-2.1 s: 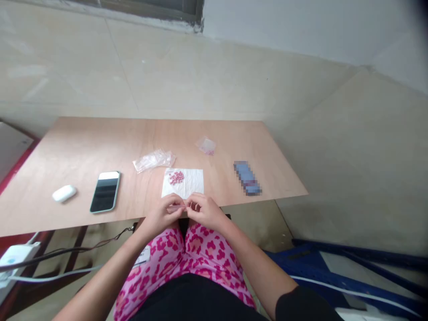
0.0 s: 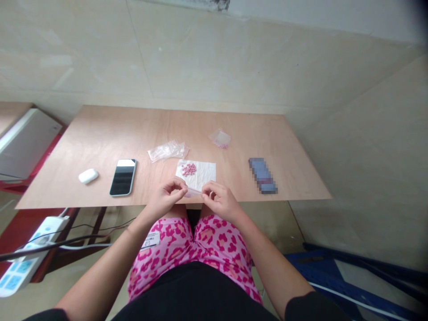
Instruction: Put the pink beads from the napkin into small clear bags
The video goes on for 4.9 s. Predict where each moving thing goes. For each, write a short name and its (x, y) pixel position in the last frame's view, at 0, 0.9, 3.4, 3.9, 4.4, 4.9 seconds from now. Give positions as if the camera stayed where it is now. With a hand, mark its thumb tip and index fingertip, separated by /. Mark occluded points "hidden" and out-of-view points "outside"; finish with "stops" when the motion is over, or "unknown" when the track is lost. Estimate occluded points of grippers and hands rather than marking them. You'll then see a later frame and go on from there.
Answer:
small clear plastic bag: (193, 193) (192, 193) (226, 141) stops
right hand: (204, 196)/(204, 199) (203, 198)/(204, 199) (226, 168)/(230, 157) (222, 173)/(221, 162) (223, 173)/(220, 169) (222, 173)/(220, 169)

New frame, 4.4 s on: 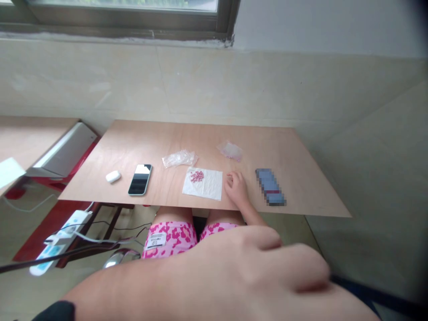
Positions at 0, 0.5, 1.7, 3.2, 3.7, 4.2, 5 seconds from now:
small clear plastic bag: hidden (173, 158) (181, 166) (196, 200) (196, 201) (193, 202) (192, 204)
left hand: (270, 278)/(275, 286) (177, 164)/(173, 151) (186, 169)/(188, 164) (202, 203)/(207, 202) (201, 206)/(201, 193) (197, 204)/(198, 200) (196, 205)/(197, 201)
right hand: (228, 182)/(226, 177) (227, 182)/(226, 178) (215, 193)/(213, 192) (197, 210)/(194, 211) (197, 211)/(191, 199) (194, 220)/(190, 198) (192, 221)/(187, 200)

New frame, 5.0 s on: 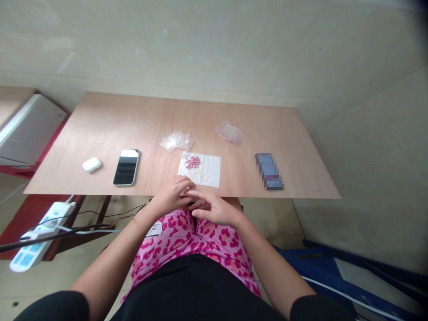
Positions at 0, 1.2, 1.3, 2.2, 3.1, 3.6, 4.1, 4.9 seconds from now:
small clear plastic bag: (190, 195) (162, 170) (160, 172) (172, 174) stops
left hand: (193, 195)/(195, 192) (156, 160)/(164, 159) (154, 160)/(164, 159) (178, 179)/(175, 168) stops

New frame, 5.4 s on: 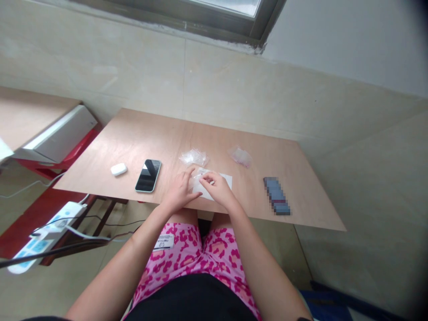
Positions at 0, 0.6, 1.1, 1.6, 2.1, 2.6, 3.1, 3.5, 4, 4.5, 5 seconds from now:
small clear plastic bag: (195, 181) (199, 177) (206, 173) (204, 173) (191, 183) stops
left hand: (200, 191)/(196, 169) (197, 186)/(194, 171) (196, 180)/(199, 184) (194, 175)/(195, 171) (199, 187)/(199, 175) (198, 192)/(197, 179) stops
right hand: (201, 180)/(200, 182) (212, 179)/(213, 183) (218, 174)/(218, 178) (216, 173)/(217, 176) (196, 184)/(195, 186) (205, 183)/(206, 184) (207, 184)/(206, 184) (208, 183)/(207, 184) (202, 177)/(199, 178) (208, 183)/(209, 183) (211, 183)/(210, 183)

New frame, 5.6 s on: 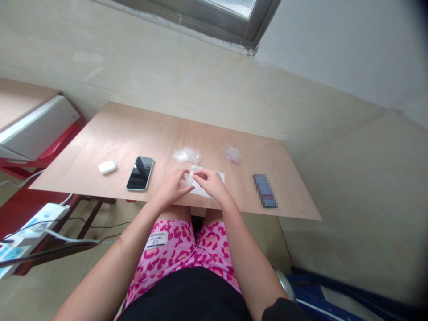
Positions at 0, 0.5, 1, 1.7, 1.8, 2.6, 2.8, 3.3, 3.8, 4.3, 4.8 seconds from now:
small clear plastic bag: (187, 180) (187, 181) (187, 180) (186, 180) (187, 180) (193, 188) (194, 187) (194, 188) (196, 186) stops
left hand: (193, 187)/(191, 174) (192, 187)/(190, 174) (193, 187)/(191, 174) (193, 186)/(191, 174) (193, 186)/(191, 173) (194, 177)/(196, 174) (194, 176)/(193, 182) (194, 175)/(193, 180) (197, 181)/(197, 184) (198, 185)/(198, 184) (198, 188)/(198, 190)
right hand: (195, 175)/(193, 176) (202, 180)/(202, 181) (200, 175)/(198, 176) (209, 176)/(208, 177) (210, 174)/(208, 175) (202, 180)/(201, 181) (203, 181)/(202, 177) (204, 179)/(204, 178) (203, 183)/(203, 179) (204, 186)/(201, 180) (203, 189)/(199, 185)

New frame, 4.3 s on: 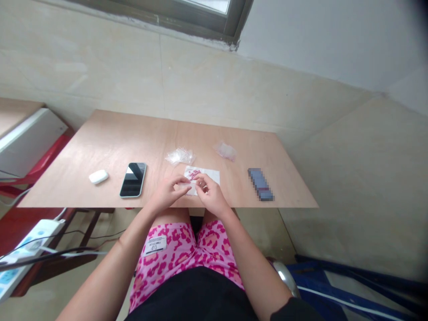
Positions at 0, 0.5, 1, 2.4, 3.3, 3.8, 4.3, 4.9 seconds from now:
small clear plastic bag: (191, 187) (190, 189) (191, 190) (191, 184) (198, 182) (192, 188) (197, 185) (230, 150)
left hand: (190, 186)/(191, 185) (191, 189)/(191, 191) (192, 189)/(191, 192) (184, 181)/(182, 184) (200, 187)/(195, 186) (202, 186)/(195, 186) (199, 185)/(192, 185) (188, 179)/(186, 177)
right hand: (196, 186)/(192, 181) (195, 189)/(192, 186) (194, 190)/(193, 192) (202, 182)/(200, 185) (210, 173)/(208, 180) (201, 180)/(199, 182) (199, 180)/(199, 179) (239, 147)/(243, 142)

